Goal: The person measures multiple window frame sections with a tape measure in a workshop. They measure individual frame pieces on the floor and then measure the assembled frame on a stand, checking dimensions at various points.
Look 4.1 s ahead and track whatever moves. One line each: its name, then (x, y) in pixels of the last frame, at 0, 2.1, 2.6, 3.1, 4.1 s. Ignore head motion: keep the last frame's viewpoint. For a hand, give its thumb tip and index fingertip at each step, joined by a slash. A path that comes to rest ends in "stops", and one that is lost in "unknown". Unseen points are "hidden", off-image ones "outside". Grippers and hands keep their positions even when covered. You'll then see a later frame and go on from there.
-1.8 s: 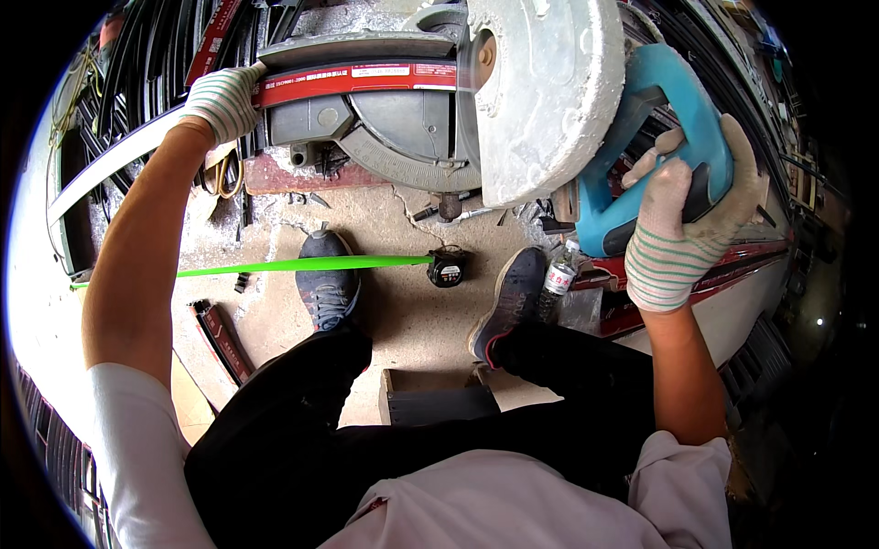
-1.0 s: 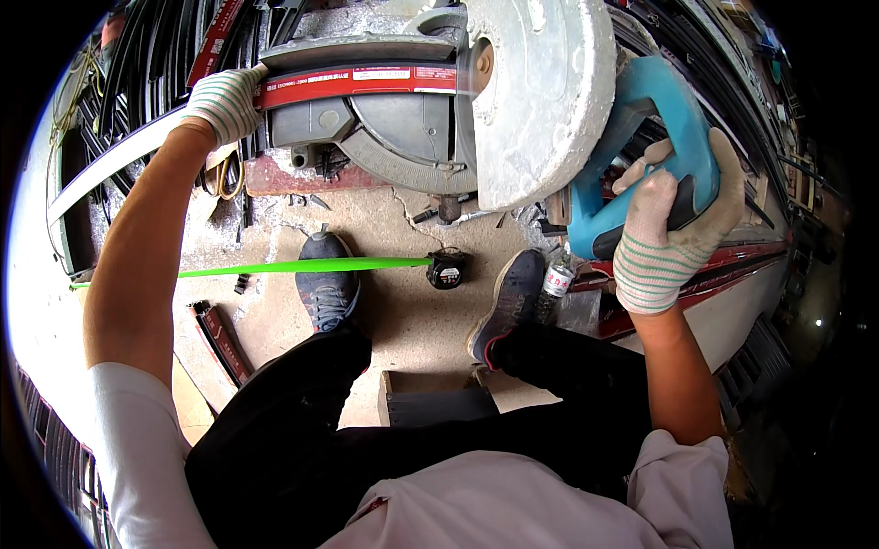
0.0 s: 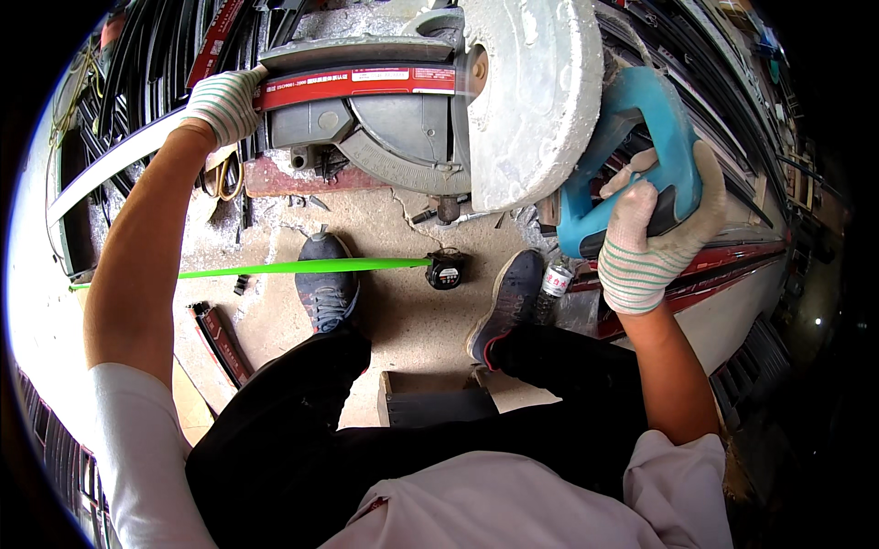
red and dark grey frame profile: (275, 93) (234, 173) (160, 248) (129, 298) (184, 440)
grey miter saw with teal handle: (525, 114) hidden hidden (461, 89) (461, 89)
left hand: (250, 109)/(257, 76) (220, 180)/(226, 147) (157, 246)/(153, 198) (143, 287)/(118, 244) (174, 322)/(144, 292)

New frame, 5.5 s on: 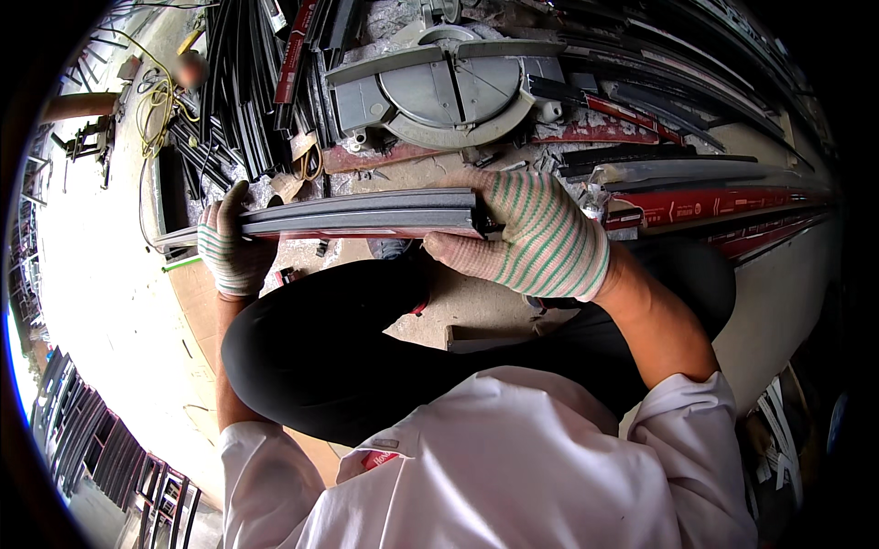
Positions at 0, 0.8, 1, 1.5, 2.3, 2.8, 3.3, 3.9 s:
red and dark grey frame profile: (286, 221) (290, 224) (284, 235) (276, 249) (280, 284) (281, 269) (267, 259) (253, 238)
black tape measure with green blade: hidden hidden hidden hidden (477, 220) (506, 192) (526, 189) (556, 202)
left hand: (274, 202)/(245, 178) (185, 241)/(220, 235) (188, 230)/(216, 218) (191, 247)/(197, 242) (202, 286)/(212, 269) (227, 267)/(243, 250) (230, 256)/(248, 236) (208, 237)/(226, 216)
right hand: (440, 251)/(434, 208) (455, 243)/(435, 194) (480, 235)/(438, 201) (488, 206)/(467, 162) (484, 234)/(483, 208) (506, 186)/(494, 185) (533, 180)/(515, 182) (562, 188)/(538, 186)

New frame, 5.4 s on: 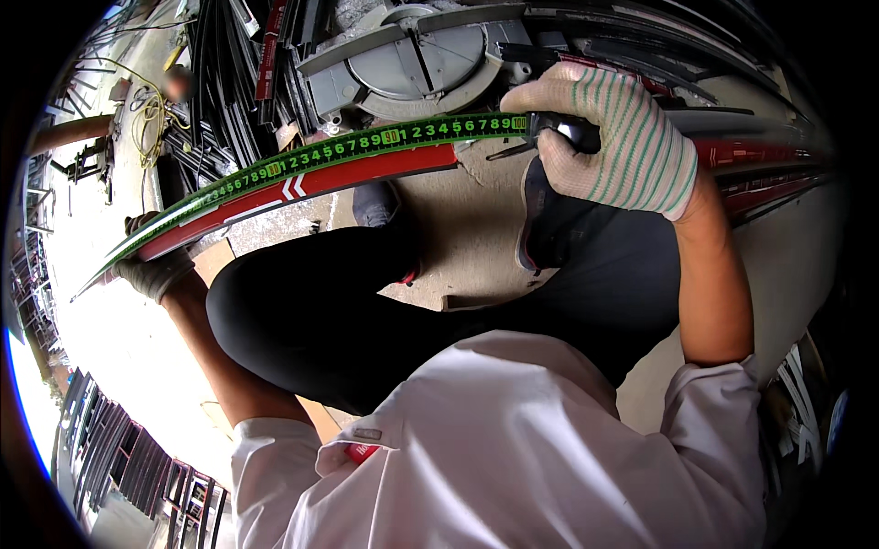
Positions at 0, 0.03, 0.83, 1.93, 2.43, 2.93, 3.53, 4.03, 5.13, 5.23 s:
red and dark grey frame profile: (213, 218) (213, 220) (207, 233) (210, 235) (211, 235) (213, 236) (222, 233) (249, 236) (356, 328) (360, 328)
black tape measure with green blade: (566, 132) (566, 132) (561, 135) (561, 136) (559, 136) (558, 136) (541, 135) (509, 138) (529, 140) (535, 140)
left hand: (113, 246)/(134, 217) (114, 247)/(134, 221) (121, 262)/(138, 229) (128, 255)/(138, 236) (128, 259)/(139, 237) (131, 255)/(142, 236) (144, 259)/(162, 232) (178, 261)/(202, 236) (343, 373)/(350, 363) (347, 374)/(355, 364)

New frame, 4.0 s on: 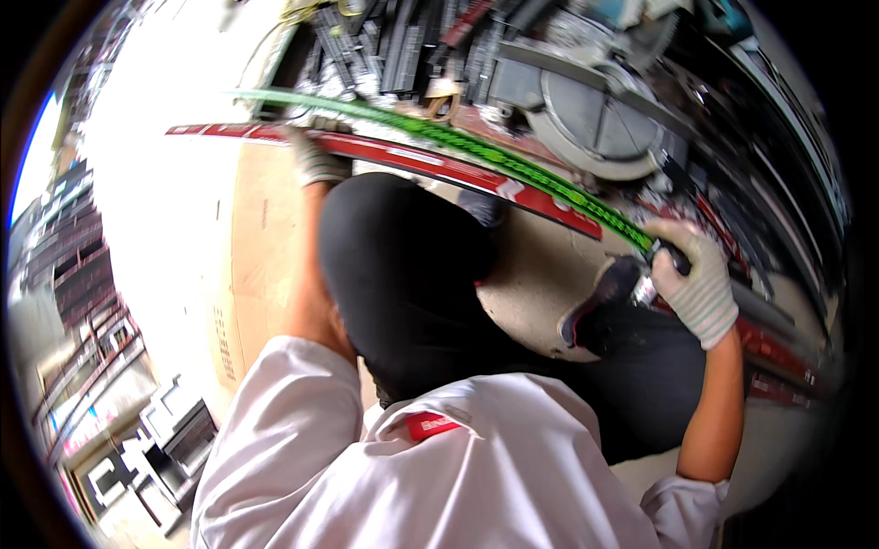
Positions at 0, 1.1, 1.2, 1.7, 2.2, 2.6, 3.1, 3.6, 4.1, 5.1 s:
red and dark grey frame profile: (364, 148) (376, 287) (380, 290) (388, 293) (389, 295) (388, 275) (419, 185) stops
black tape measure with green blade: (669, 257) (664, 259) (668, 262) (663, 267) (658, 265) (654, 264) (647, 258) (642, 256) (631, 250) (633, 252)
left hand: (282, 121)/(321, 115) (341, 319)/(352, 313) (344, 322)/(355, 317) (358, 326)/(368, 324) (368, 315)/(377, 319) (403, 264)/(407, 274) (376, 166)/(388, 164) (352, 133)/(370, 133) (368, 140)/(368, 140) (366, 126)/(373, 145)
right hand: (669, 255)/(656, 229) (666, 253)/(654, 229) (665, 254)/(655, 232) (661, 260)/(651, 236) (658, 261)/(648, 240) (657, 264)/(642, 241) (640, 258)/(632, 235) (638, 261)/(632, 233) (628, 256)/(625, 232) (631, 258)/(628, 234)

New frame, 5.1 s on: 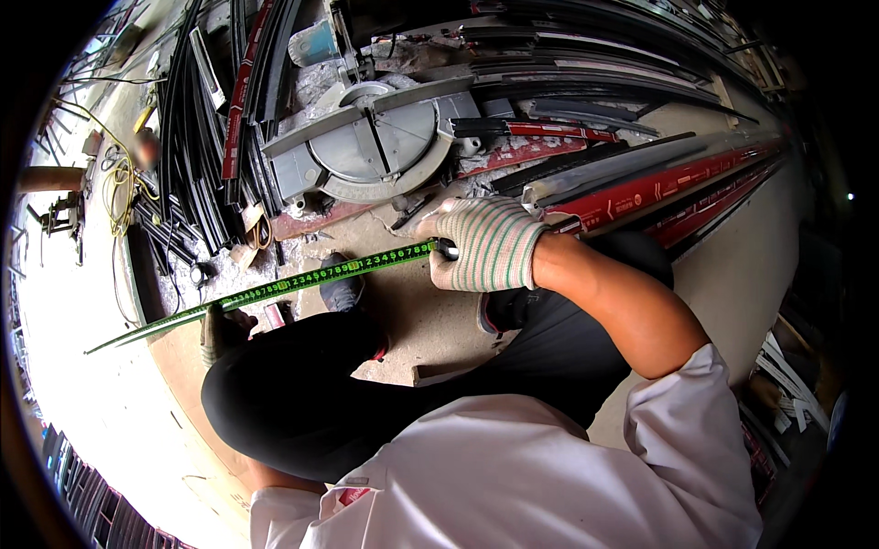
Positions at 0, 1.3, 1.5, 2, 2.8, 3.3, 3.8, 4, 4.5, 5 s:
black tape measure with green blade: (446, 248) (446, 246) (447, 246) (447, 241) (465, 217) (373, 203) hidden hidden hidden hidden
left hand: (210, 305)/(226, 314) (214, 305)/(232, 314) (225, 305)/(232, 309) (208, 298)/(225, 299) (239, 271)/(263, 269) (165, 334)/(184, 322) unknown
right hand: (445, 257)/(434, 236) (446, 255)/(436, 235) (446, 254)/(438, 234) (446, 248)/(435, 230) (473, 232)/(457, 216) (419, 219)/(392, 222) unknown

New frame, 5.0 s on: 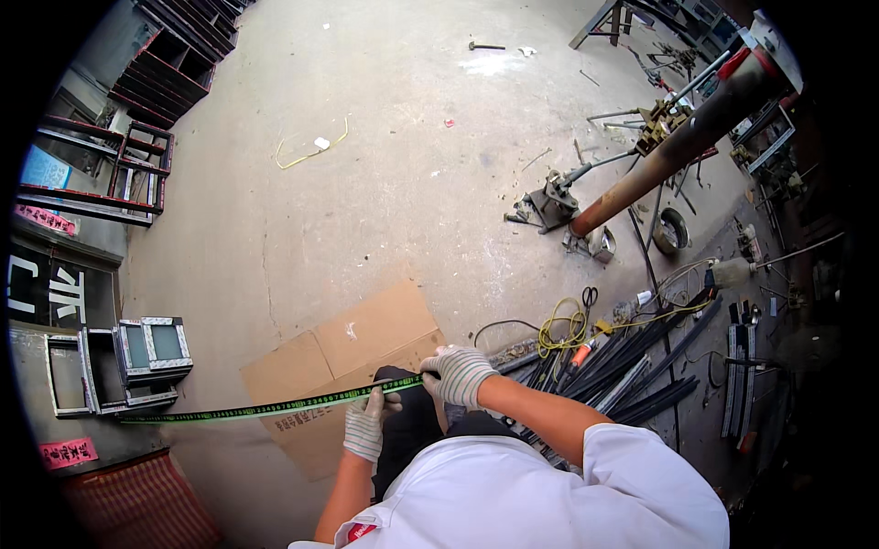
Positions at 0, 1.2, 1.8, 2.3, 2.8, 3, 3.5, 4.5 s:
black tape measure with green blade: (430, 376) (439, 39) outside outside outside outside outside outside
left hand: (378, 389)/(388, 390) (403, 37)/(406, 47) outside outside outside outside outside outside
right hand: (431, 375)/(430, 372) (436, 32)/(436, 40) outside outside outside outside outside outside

